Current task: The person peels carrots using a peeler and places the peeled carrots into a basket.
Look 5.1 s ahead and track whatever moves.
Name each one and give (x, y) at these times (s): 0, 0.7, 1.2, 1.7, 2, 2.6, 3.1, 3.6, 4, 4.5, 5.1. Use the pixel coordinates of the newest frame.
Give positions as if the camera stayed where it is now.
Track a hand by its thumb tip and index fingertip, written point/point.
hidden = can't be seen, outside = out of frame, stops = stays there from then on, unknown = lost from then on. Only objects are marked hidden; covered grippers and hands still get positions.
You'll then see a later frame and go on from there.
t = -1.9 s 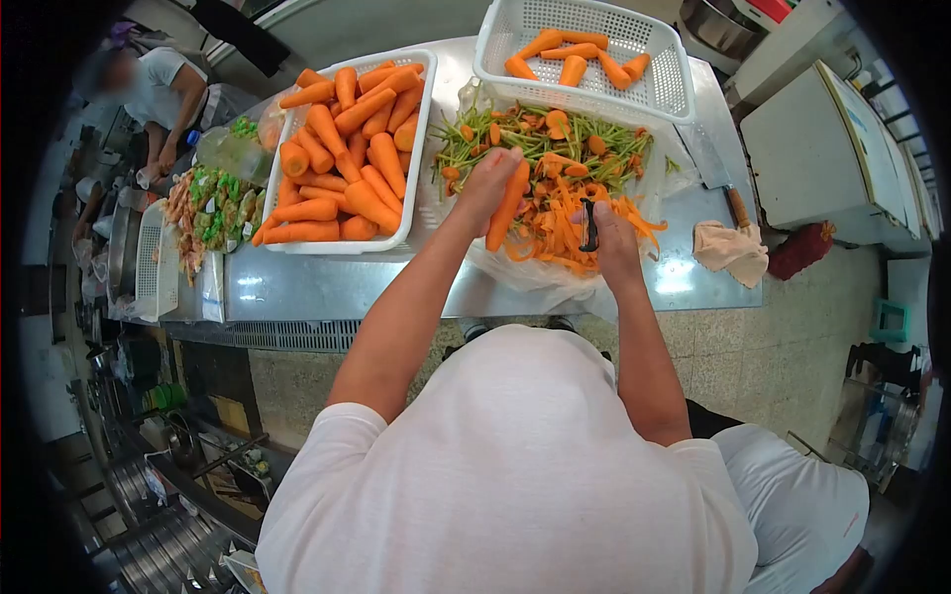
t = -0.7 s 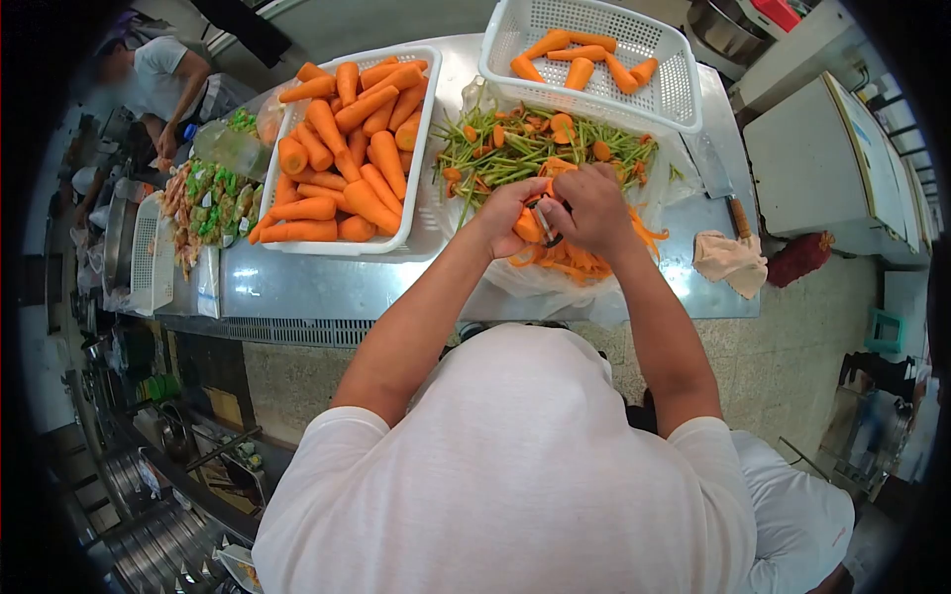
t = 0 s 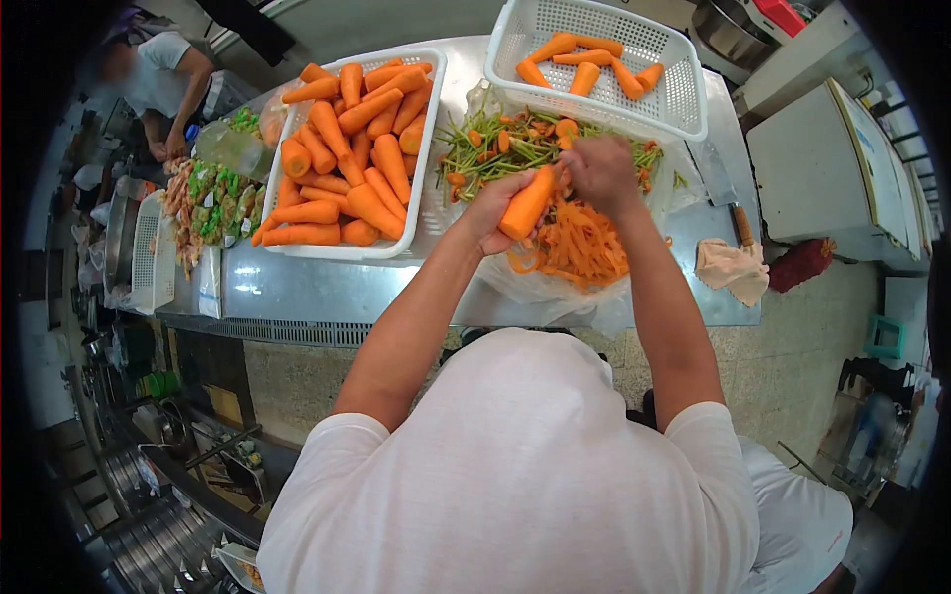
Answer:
black vegetable peeler: (565, 175) (550, 204) (543, 222) (549, 213) (552, 207) (581, 170) (579, 176) (552, 210) (593, 185) (609, 201) (626, 220)
tapered orange carrot: (529, 202) (523, 196) (522, 196) (522, 202) (522, 208) (521, 209) (528, 208) (519, 212) (513, 206) (520, 220) (578, 82)
left hand: (525, 170)/(547, 182) (521, 168)/(545, 178) (522, 164)/(544, 175) (522, 173)/(547, 177) (525, 172)/(550, 172) (523, 180)/(548, 188) (531, 175)/(558, 172) (524, 170)/(550, 167) (512, 177)/(539, 168) (525, 185)/(547, 183) (557, 60)/(566, 63)
right hand: (559, 161)/(576, 167) (544, 167)/(571, 176) (532, 181)/(561, 182) (574, 130)/(597, 144) (536, 176)/(564, 175) (567, 146)/(593, 154) (567, 153)/(595, 161) (542, 182)/(565, 180) (582, 156)/(608, 173) (582, 151)/(609, 159) (631, 196)/(618, 199)

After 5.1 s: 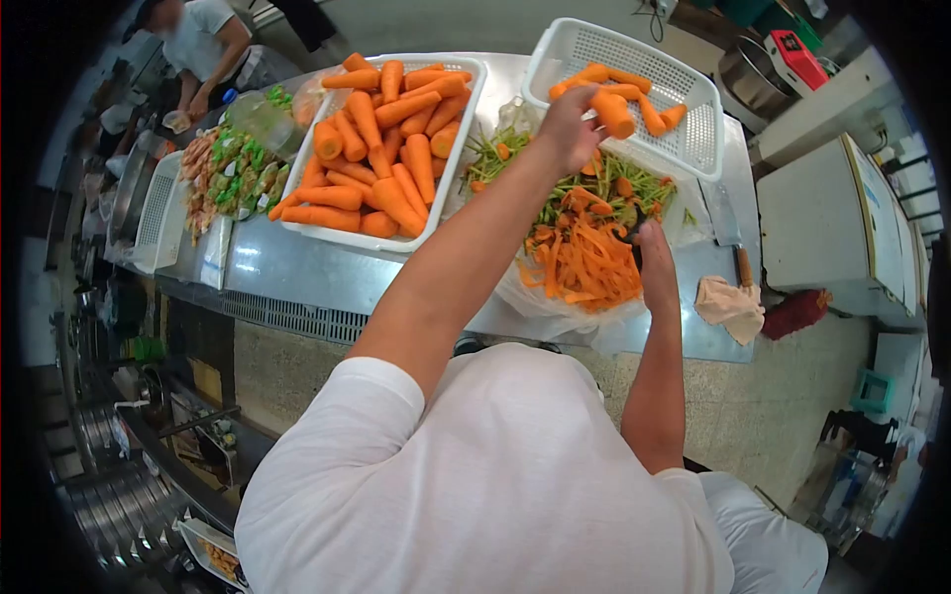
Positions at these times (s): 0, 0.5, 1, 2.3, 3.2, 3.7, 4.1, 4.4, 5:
black vegetable peeler: (637, 247) (660, 262) (634, 249) (599, 178) (583, 179) (595, 175) (585, 177) (585, 177) (599, 175)
long orange carrot: (407, 108) (404, 103) (426, 87) (555, 213) (558, 200) stops
left hand: (595, 88)/(602, 93) (432, 109)/(430, 97) (422, 100)/(416, 73) (557, 176)/(561, 187) (564, 169)/(566, 180) (560, 165)/(567, 179) stops
right hand: (646, 224)/(632, 226) (650, 275)/(652, 264) (633, 260)/(626, 249) (592, 157)/(603, 182) (590, 152)/(594, 175) (595, 151)/(599, 175) (585, 154)/(588, 170) (587, 151)/(592, 169) (597, 153)/(603, 174)

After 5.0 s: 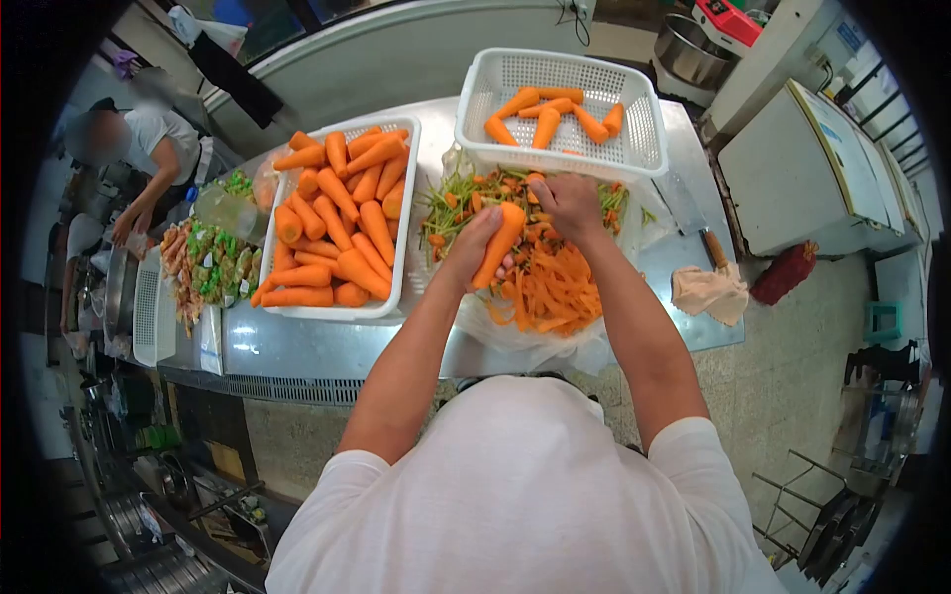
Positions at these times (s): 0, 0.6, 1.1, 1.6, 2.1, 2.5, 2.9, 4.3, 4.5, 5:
black vegetable peeler: (541, 203) (572, 201) (524, 237) (524, 224) (530, 208) (531, 211) (533, 213) (519, 241) hidden hidden
long orange carrot: (499, 245) (489, 172) (505, 215) (495, 223) (493, 223) (499, 229) (500, 236) (495, 243) stops
left hand: (496, 207)/(510, 217) (427, 151)/(486, 144) (497, 192)/(518, 201) (487, 206)/(505, 212) (485, 203)/(503, 209) (492, 206)/(511, 214) (500, 209)/(515, 216) (496, 210)/(512, 221) (493, 210)/(513, 220) (492, 212)/(512, 213)
right hand: (532, 183)/(545, 200) (565, 174)/(578, 198) (514, 215)/(537, 217) (510, 197)/(539, 203) (516, 190)/(545, 197) (537, 174)/(562, 184) (520, 197)/(545, 197) (502, 215)/(528, 213) (543, 177)/(567, 188) (532, 180)/(555, 193)

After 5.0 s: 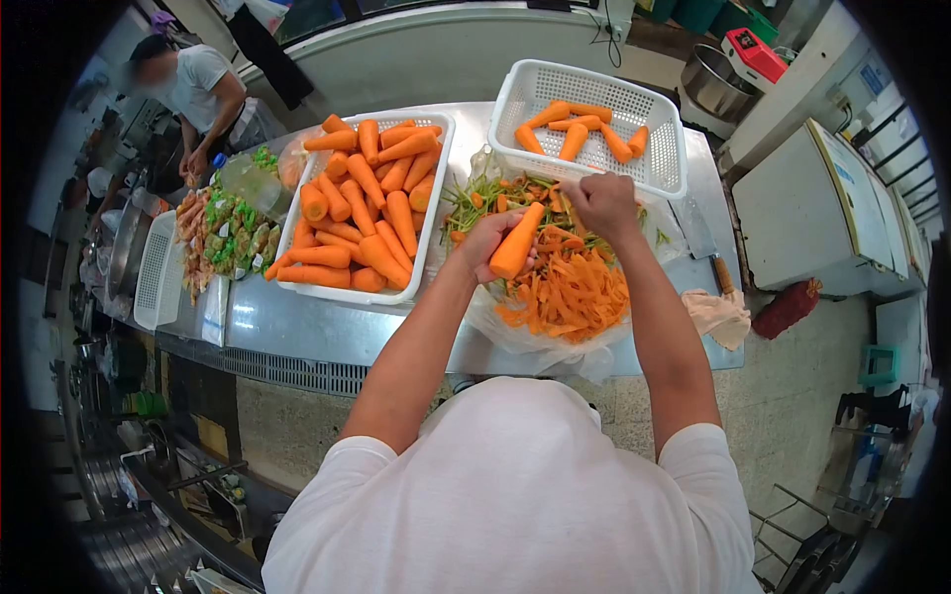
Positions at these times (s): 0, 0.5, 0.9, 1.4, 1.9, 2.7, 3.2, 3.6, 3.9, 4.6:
black vegetable peeler: hidden hidden hidden (547, 238) hidden hidden (576, 247) (575, 276) (607, 272) (599, 257)
long orange carrot: (517, 242) (516, 242) (514, 242) (511, 238) (509, 240) (511, 245) (508, 248) (543, 190) (547, 124) (585, 145)
thick orange carrot: (314, 203) (314, 203) (314, 203) (314, 203) (314, 203) (314, 203) (314, 203) (314, 203) (314, 203) (288, 163)
left hand: (520, 215)/(538, 217) (521, 212)/(540, 211) (521, 216)/(540, 208) (516, 207)/(532, 210) (514, 205)/(533, 214) (517, 213)/(538, 222) (517, 214)/(541, 223) (533, 151)/(551, 154) (527, 158)/(516, 144) (293, 173)/(264, 156)
right hand: (561, 188)/(580, 204) (564, 183)/(587, 201) (560, 188)/(577, 201) (538, 211)/(558, 223) (579, 180)/(601, 202) (560, 192)/(581, 205) (570, 214)/(588, 240) (572, 243)/(582, 267) (615, 250)/(609, 270) (590, 271)/(598, 261)

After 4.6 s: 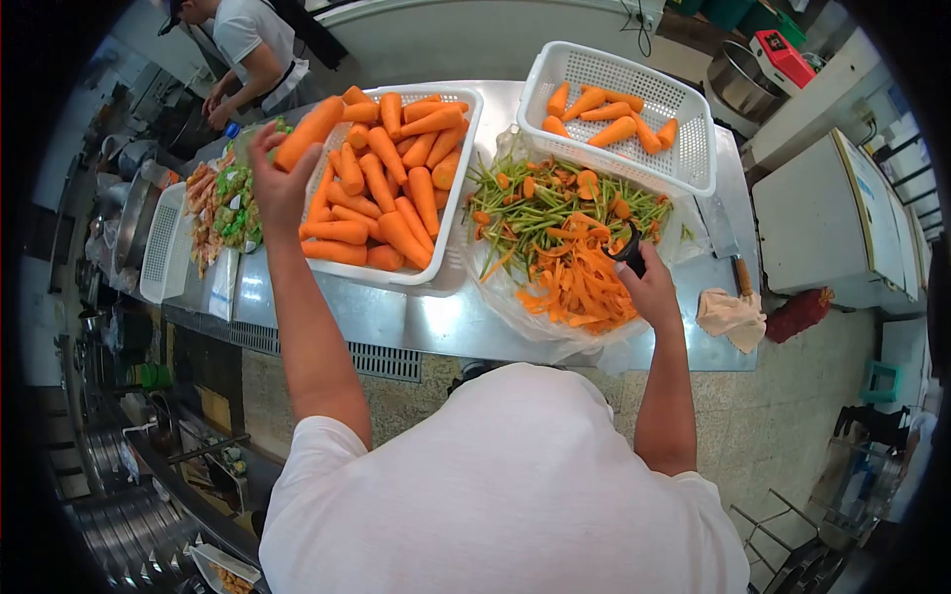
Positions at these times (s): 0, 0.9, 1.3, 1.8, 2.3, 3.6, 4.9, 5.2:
black vegetable peeler: (627, 249) (599, 222) (587, 225) (581, 228) (578, 227) (588, 217) (590, 222) (596, 223)
thick orange carrot: (308, 134) (557, 255) (548, 257) (547, 248) (550, 247) (545, 245) (555, 245) (550, 253)
left hand: (312, 144)/(281, 126) (565, 231)/(568, 230) (551, 226)/(560, 230) (548, 218)/(557, 227) (549, 221)/(556, 221) (545, 211)/(556, 216) (554, 212)/(570, 235) (541, 223)/(563, 247)
right hand: (618, 264)/(626, 254) (594, 197)/(605, 218) (586, 198)/(599, 221) (579, 199)/(590, 219) (581, 196)/(589, 219) (588, 187)/(598, 217) (590, 195)/(598, 217) (591, 195)/(610, 217)

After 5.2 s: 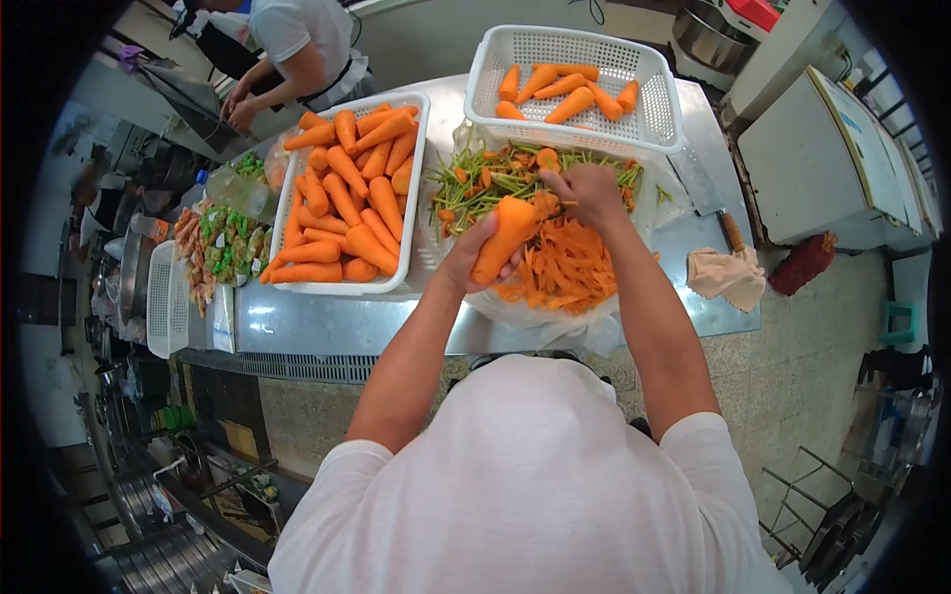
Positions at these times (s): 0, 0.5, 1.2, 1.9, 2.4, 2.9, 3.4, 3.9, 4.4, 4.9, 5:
black vegetable peeler: (554, 200) (545, 211) (529, 228) (534, 200) hidden hidden hidden hidden (539, 200) (517, 227) (502, 247)
thick orange carrot: (505, 239) (501, 238) (503, 210) (498, 222) (499, 221) (497, 224) stops
left hand: (491, 211)/(521, 230) (488, 204)/(519, 225) (488, 184)/(513, 188) (493, 197)/(515, 196) (493, 193)/(515, 200) (492, 196)/(514, 201) (490, 192)/(513, 200) (491, 191)/(512, 200) (490, 192)/(511, 198) (492, 188)/(514, 195) (490, 184)/(512, 193)
right hand: (542, 172)/(570, 192) (545, 171)/(575, 194) (521, 198)/(548, 204) (520, 175)/(543, 186) (543, 163)/(561, 175) (547, 162)/(576, 179) (546, 163)/(573, 178) (539, 159)/(565, 180) (526, 179)/(555, 192) (505, 195)/(536, 205) (489, 213)/(521, 211)

